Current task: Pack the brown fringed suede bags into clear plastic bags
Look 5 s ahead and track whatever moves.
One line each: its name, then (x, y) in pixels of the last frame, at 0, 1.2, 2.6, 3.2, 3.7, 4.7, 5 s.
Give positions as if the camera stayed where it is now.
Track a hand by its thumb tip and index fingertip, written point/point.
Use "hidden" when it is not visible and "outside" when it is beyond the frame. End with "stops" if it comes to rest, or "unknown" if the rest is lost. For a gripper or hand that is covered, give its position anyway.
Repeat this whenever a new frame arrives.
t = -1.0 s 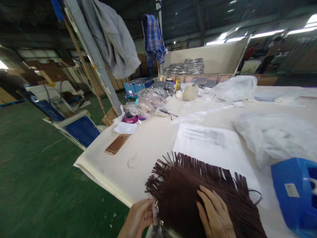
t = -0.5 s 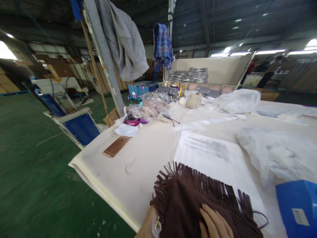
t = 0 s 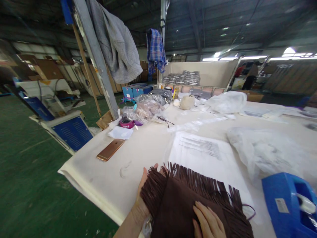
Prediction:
brown fringed suede bag: (191, 210) (197, 214) (197, 206) (199, 222) (201, 227) hidden hidden
left hand: (150, 166)/(161, 164) (172, 172)/(175, 182) (179, 172)/(179, 178) (190, 221)/(209, 211) (182, 199)/(191, 191) unknown
right hand: (197, 218)/(193, 208) (212, 227)/(205, 215) (231, 187)/(216, 189) (216, 235)/(209, 218) outside/(236, 222) unknown

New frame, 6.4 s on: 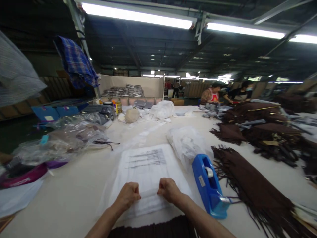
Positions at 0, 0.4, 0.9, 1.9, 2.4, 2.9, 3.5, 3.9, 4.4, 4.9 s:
left hand: (136, 197)/(136, 196) (141, 197)/(137, 199) (141, 195)/(139, 199) (143, 198)/(142, 197) (142, 204)/(146, 194) (145, 204)/(145, 192) (146, 196)/(148, 199) (147, 193)/(145, 196) (149, 194)/(143, 197) (117, 200)/(120, 201)
right hand: (158, 192)/(160, 191) (197, 214)/(195, 213) unknown

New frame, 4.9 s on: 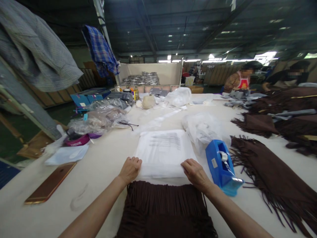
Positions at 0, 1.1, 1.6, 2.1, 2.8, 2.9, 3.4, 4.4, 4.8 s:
brown fringed suede bag: (165, 216) (165, 216) (165, 216) (165, 216) (165, 216) (165, 216) (160, 226) (165, 233) (165, 229)
small translucent wrapping sheet: hidden hidden (207, 140) (210, 157) (168, 209) (168, 207) stops
left hand: (139, 165)/(141, 167) (126, 174)/(130, 166) unknown
right hand: (187, 168)/(182, 170) (201, 180)/(196, 166) (205, 138)/(203, 139) (211, 152)/(208, 156) (183, 200)/(187, 204) (184, 199)/(185, 197) (162, 213)/(154, 199) (159, 217)/(154, 199) (159, 218)/(155, 200)

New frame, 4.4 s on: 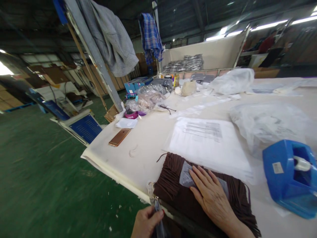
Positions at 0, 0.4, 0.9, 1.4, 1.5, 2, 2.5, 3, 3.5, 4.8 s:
brown fringed suede bag: (198, 198) (197, 196) (200, 195) (201, 195) (200, 195) (198, 192) (199, 195) (198, 194) (199, 195) (199, 192)
left hand: (163, 210)/(162, 217) (161, 210)/(163, 216) (140, 199)/(148, 202) (158, 197)/(153, 198) (160, 198)/(157, 201) (155, 194)/(151, 205) (170, 181)/(171, 180) (171, 179)/(178, 183) (182, 184)/(179, 197) (125, 187)/(124, 193)

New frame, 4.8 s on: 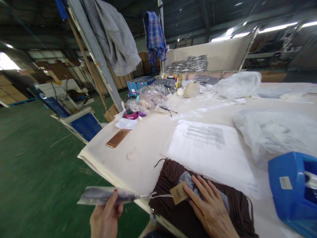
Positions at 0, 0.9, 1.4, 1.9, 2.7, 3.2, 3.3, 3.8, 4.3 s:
brown fringed suede bag: (197, 203) (196, 199) (195, 185) (196, 187) (198, 191) stops
clear plastic bag with printed text: (206, 150) (206, 150) (206, 150) (202, 145) stops
left hand: (119, 194)/(117, 200) (181, 198)/(186, 196) (180, 160)/(182, 160) unknown
right hand: (191, 198)/(184, 185) (209, 205)/(202, 189) (219, 185)/(214, 172) (208, 164)/(206, 163) (209, 162)/(205, 162) (208, 162)/(206, 161) (207, 161)/(206, 161) (210, 157)/(209, 159) (215, 159)/(216, 168)

